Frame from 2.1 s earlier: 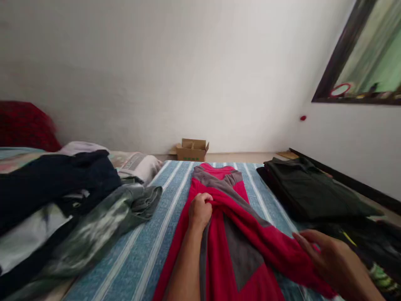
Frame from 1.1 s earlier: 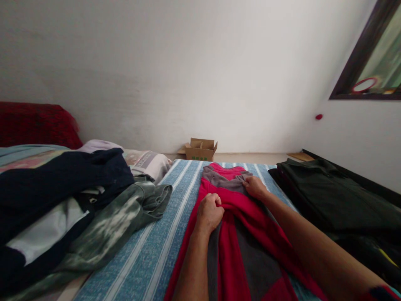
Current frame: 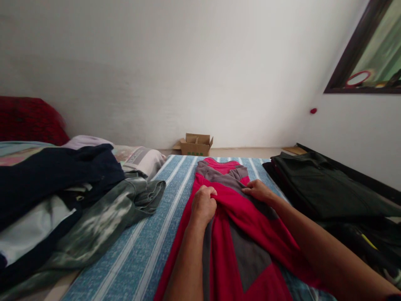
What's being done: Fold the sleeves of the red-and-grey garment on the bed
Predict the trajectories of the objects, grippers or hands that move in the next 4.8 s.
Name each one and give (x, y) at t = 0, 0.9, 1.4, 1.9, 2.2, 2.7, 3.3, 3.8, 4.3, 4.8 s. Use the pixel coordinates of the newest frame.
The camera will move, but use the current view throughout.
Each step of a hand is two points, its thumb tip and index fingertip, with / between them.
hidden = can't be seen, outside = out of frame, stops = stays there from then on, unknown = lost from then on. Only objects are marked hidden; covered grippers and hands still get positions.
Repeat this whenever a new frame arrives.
left hand: (208, 201)/(217, 198) (212, 194)/(213, 190) (211, 195)/(213, 191) (210, 202)/(213, 192) (208, 204)/(213, 193) (208, 204)/(215, 194) (209, 204)/(214, 193) (209, 204)/(215, 195) stops
right hand: (242, 191)/(249, 196) (250, 187)/(252, 192) (217, 212)/(219, 214) (218, 204)/(219, 209) (219, 204)/(219, 209) (219, 204)/(218, 206) (220, 205)/(218, 206) (218, 205)/(218, 205) (220, 205)/(219, 206) (234, 205)/(235, 202)

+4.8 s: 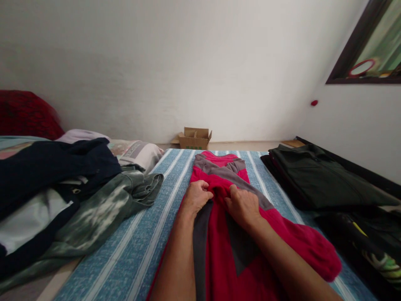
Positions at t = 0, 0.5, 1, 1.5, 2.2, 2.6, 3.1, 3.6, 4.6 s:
left hand: (211, 196)/(213, 189) (209, 191)/(213, 183) (206, 191)/(211, 185) (223, 183)/(220, 203) (223, 196)/(222, 196) (223, 198)/(222, 195) (223, 197)/(222, 195) (224, 197)/(223, 195) (222, 193)/(220, 190)
right hand: (229, 196)/(231, 194) (228, 197)/(228, 199) (222, 202)/(219, 203) (223, 193)/(220, 194) (260, 190)/(263, 199) (255, 200)/(260, 205) (252, 203)/(248, 203) (249, 205)/(246, 205) (250, 188)/(250, 197)

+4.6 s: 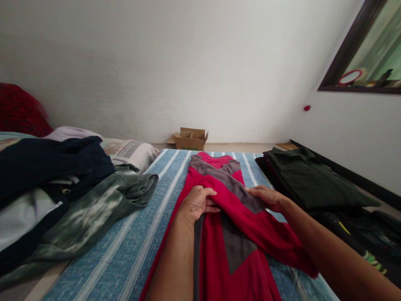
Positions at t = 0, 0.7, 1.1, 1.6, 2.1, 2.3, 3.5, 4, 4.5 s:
left hand: (217, 195)/(215, 191) (220, 193)/(219, 187) (221, 185)/(223, 186) (220, 191)/(222, 182) (217, 193)/(219, 181) (218, 192)/(220, 181) (221, 195)/(224, 184) stops
right hand: (245, 190)/(244, 198) (248, 190)/(247, 191) (251, 201)/(250, 203) (252, 193)/(251, 198) (245, 184)/(246, 191) (234, 177)/(233, 184) (231, 176)/(229, 177) (234, 169)/(231, 175) (231, 173)/(229, 178)

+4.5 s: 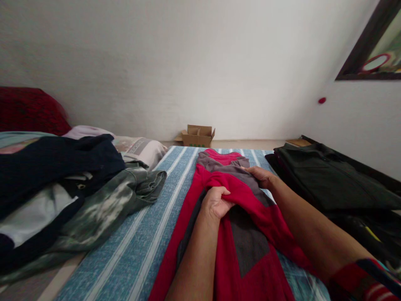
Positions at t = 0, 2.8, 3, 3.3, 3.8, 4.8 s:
left hand: (230, 194)/(233, 182) (231, 194)/(233, 182) (231, 193)/(233, 181) (231, 193)/(234, 181) (244, 189)/(245, 188) (249, 192)/(252, 192)
right hand: (239, 170)/(237, 175) (246, 174)/(247, 176) (255, 186)/(257, 186) (259, 184)/(262, 185) (264, 193)/(264, 192) (326, 235)/(338, 258)

